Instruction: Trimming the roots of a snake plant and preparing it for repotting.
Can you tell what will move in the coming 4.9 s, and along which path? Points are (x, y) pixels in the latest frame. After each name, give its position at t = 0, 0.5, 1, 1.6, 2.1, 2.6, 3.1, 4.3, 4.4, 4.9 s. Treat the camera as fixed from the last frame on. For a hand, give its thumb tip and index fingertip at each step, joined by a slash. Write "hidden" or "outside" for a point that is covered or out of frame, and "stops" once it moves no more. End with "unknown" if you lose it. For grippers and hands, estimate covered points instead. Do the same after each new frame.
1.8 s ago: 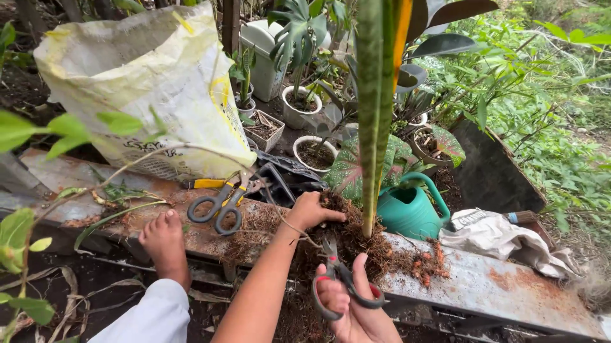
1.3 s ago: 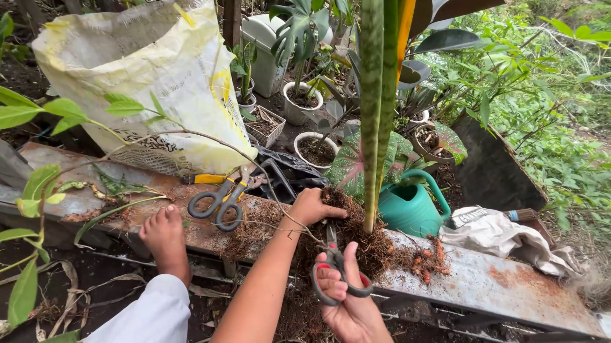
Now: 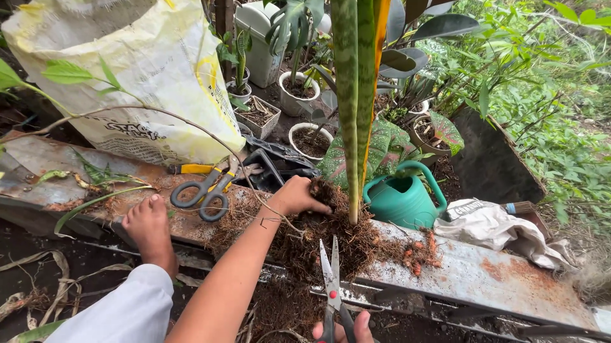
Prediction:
snake plant with root ball: (351, 210) (347, 207) (344, 204) (356, 213) (356, 213) (357, 214) (355, 213) (363, 217) stops
scissors with gray and red handles: (333, 295) (331, 296) (328, 296) (333, 255) (324, 263) (321, 243) (318, 242) (321, 261) (324, 261) (325, 256)
left hand: (329, 213)/(320, 199) (326, 205)/(314, 199) (324, 200)/(314, 198) (329, 208)/(322, 195) (328, 208)/(320, 195) (329, 210)/(317, 193) (329, 214)/(322, 179) (335, 213)/(322, 201) stops
right hand: (369, 303)/(330, 304) (363, 309)/(317, 327) (361, 304)/(329, 292) (361, 245)/(321, 263) (358, 258)/(316, 273) (356, 232)/(312, 238) (345, 229)/(312, 240) (341, 245)/(303, 273) (342, 245)/(304, 274) (338, 233)/(311, 265)

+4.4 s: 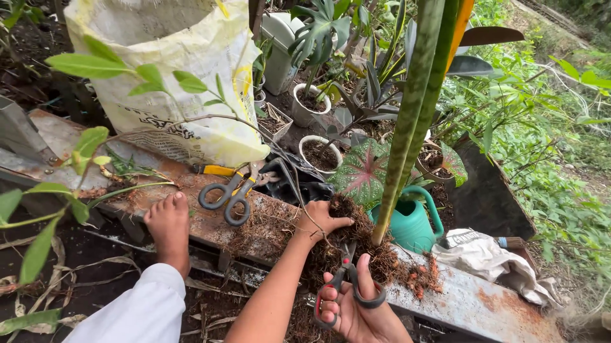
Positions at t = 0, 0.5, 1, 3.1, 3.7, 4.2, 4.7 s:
snake plant with root ball: (378, 232) (379, 229) (377, 231) (363, 225) (355, 221) (341, 217) (340, 209)
scissors with gray and red handles: (347, 269) (347, 264) (356, 266) hidden hidden outside (409, 340)
left hand: (351, 223)/(335, 213) (351, 221)/(335, 211) (349, 223)/(334, 211) (351, 219)/(338, 200) (341, 221)/(339, 204) (312, 232)/(298, 202) outside/(257, 301)
right hand: (365, 255)/(327, 280) (361, 243)/(332, 271) (375, 254)/(346, 272) unknown

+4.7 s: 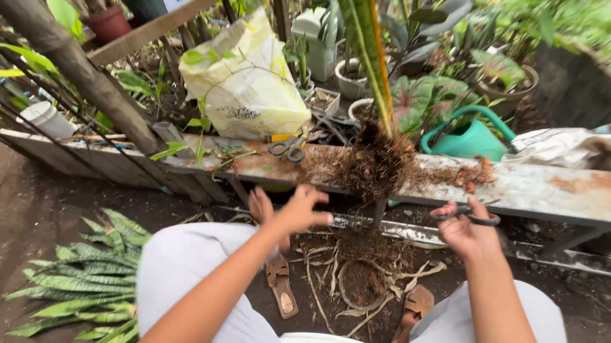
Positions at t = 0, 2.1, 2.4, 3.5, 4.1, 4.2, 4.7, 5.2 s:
scissors with gray and red handles: (464, 213) (517, 219) (507, 216) (496, 212) (489, 200) (487, 204) (496, 203) (500, 207)
left hand: (332, 221)/(325, 199) (370, 233)/(352, 235) (364, 245)/(346, 250) (356, 254)/(333, 259) (365, 239)/(346, 233) (377, 241)/(358, 229) (385, 255)/(369, 238) (385, 259)/(370, 241)
right hand: (469, 197)/(456, 205) (529, 209)/(508, 207) (520, 207)/(498, 206) (506, 202)/(489, 204) (502, 190)/(485, 192) (499, 192)/(484, 194) (508, 191)/(496, 197) (512, 196)/(495, 199)

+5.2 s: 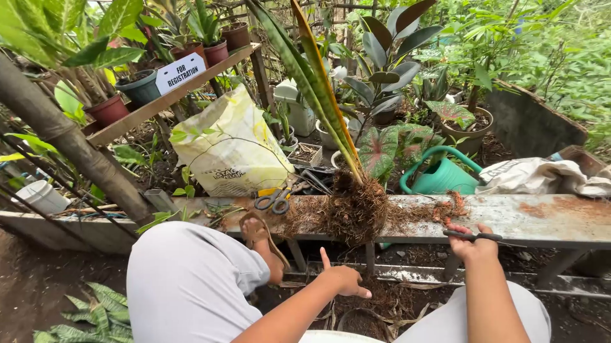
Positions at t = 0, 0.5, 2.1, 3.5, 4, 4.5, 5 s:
snake plant with root ball: (359, 180) (359, 180) (371, 186) stops
scissors with gray and red handles: (475, 236) (486, 242) (383, 239) (351, 202) (345, 199) stops
left hand: (371, 296)/(358, 280) (342, 243)/(324, 233) (357, 188)/(352, 187) (356, 184)/(348, 180) (355, 192)/(346, 185) stops
right hand: (482, 225)/(468, 229) (495, 230)/(480, 235) (397, 243)/(380, 257) (366, 192)/(344, 199) (356, 183)/(333, 191) (358, 188)/(338, 199) (362, 183)/(336, 190)

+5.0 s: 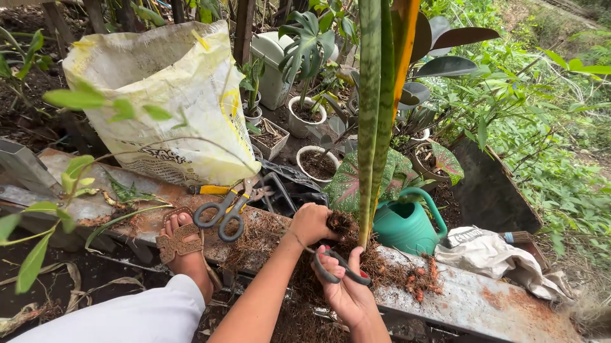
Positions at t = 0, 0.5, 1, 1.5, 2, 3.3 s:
scissors with gray and red handles: (334, 263) (332, 270) (336, 268) (342, 276) (352, 288) (353, 269)
right hand: (363, 246)/(327, 248) (362, 258)/(325, 266) (365, 252)/(327, 265) (367, 265)/(330, 284) (368, 281)/(351, 288) (356, 261)/(347, 277)

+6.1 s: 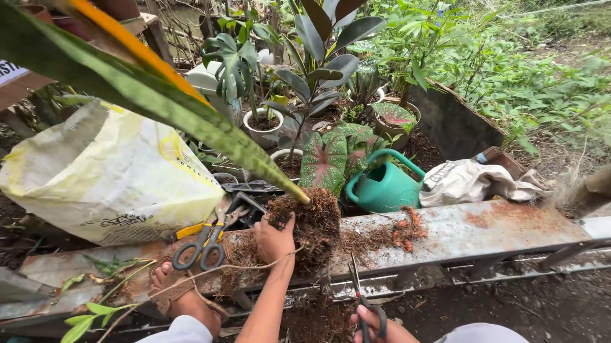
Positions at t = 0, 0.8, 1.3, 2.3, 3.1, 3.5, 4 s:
scissors with gray and red handles: (361, 297) (345, 300) (335, 302) (332, 308) (331, 315) (327, 316) (301, 268)
left hand: (294, 218)/(269, 217) (303, 234)/(282, 215) (303, 243)/(301, 203) (305, 234)/(263, 203) (310, 238)/(270, 203) (301, 229)/(283, 204) (298, 226)/(284, 208)

